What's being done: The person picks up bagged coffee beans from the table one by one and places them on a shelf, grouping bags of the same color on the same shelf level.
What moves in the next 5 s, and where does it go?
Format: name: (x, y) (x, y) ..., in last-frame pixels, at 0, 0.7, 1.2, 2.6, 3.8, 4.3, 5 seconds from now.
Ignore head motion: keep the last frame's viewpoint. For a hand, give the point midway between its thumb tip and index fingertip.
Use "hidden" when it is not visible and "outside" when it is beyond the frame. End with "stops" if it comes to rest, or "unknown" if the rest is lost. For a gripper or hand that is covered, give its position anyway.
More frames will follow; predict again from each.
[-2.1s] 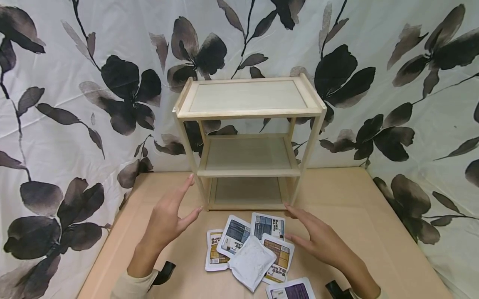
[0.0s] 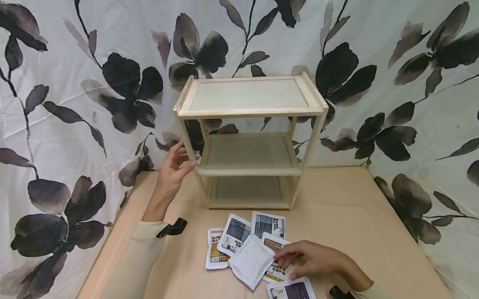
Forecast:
purple and white coffee bag: (291, 291) (284, 290) (282, 288) (272, 249) (263, 259) (264, 257) (265, 253)
right hand: (288, 268) (281, 296) (278, 293) (279, 232) (272, 247) (273, 244) (272, 242)

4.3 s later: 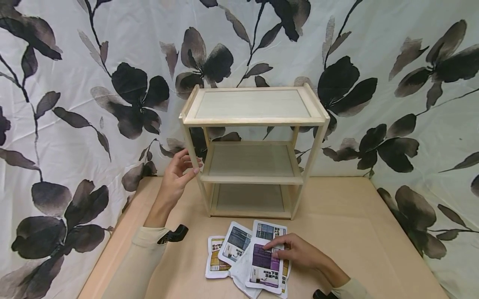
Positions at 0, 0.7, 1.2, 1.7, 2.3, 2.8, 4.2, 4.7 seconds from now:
purple and white coffee bag: (265, 266) (267, 262) (266, 262) (268, 255) (270, 234) (272, 220) (281, 187) (284, 171)
right hand: (275, 253) (273, 251) (274, 252) (275, 245) (279, 224) (284, 210) (296, 176) (299, 160)

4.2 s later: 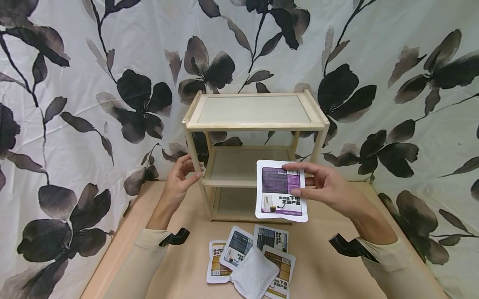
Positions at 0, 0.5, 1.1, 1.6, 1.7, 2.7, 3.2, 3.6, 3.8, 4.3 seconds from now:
purple and white coffee bag: (281, 191) (284, 175) (285, 159) (287, 140) (287, 136) (293, 106) (293, 98) (292, 98) (291, 98) (285, 102)
right hand: (296, 180) (300, 164) (302, 149) (305, 131) (305, 126) (311, 97) (309, 90) (308, 89) (305, 91) (299, 93)

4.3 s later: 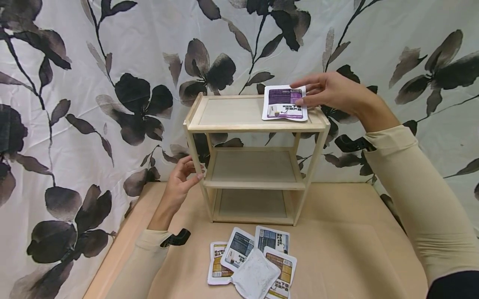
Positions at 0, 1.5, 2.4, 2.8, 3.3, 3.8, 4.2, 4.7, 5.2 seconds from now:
right hand: (299, 94) (305, 133) (284, 187) (274, 203) (266, 221) (265, 231) (261, 240) (259, 246) (260, 256)

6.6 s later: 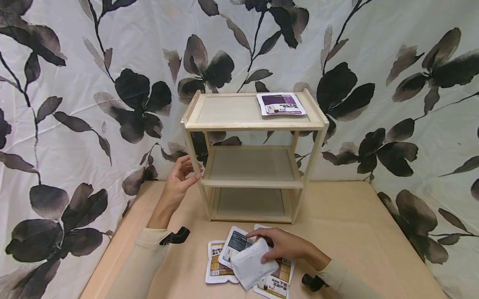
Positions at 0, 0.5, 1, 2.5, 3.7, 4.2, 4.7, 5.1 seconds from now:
purple and white coffee bag: (254, 264) (251, 252) (253, 260) (255, 248) stops
right hand: (259, 250) (264, 254) (261, 255) (264, 247) (261, 242) (261, 244) (261, 241) (260, 239)

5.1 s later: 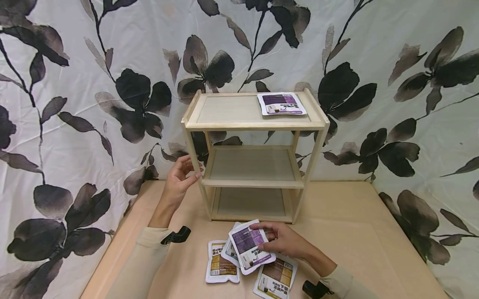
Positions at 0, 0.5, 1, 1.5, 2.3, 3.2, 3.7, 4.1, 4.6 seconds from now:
purple and white coffee bag: (251, 247) (250, 241) (251, 234) (252, 227) (253, 202) (252, 179) (250, 160) (249, 150) (245, 129)
right hand: (260, 239) (261, 233) (262, 227) (264, 220) (269, 196) (270, 172) (270, 155) (268, 141) (263, 121)

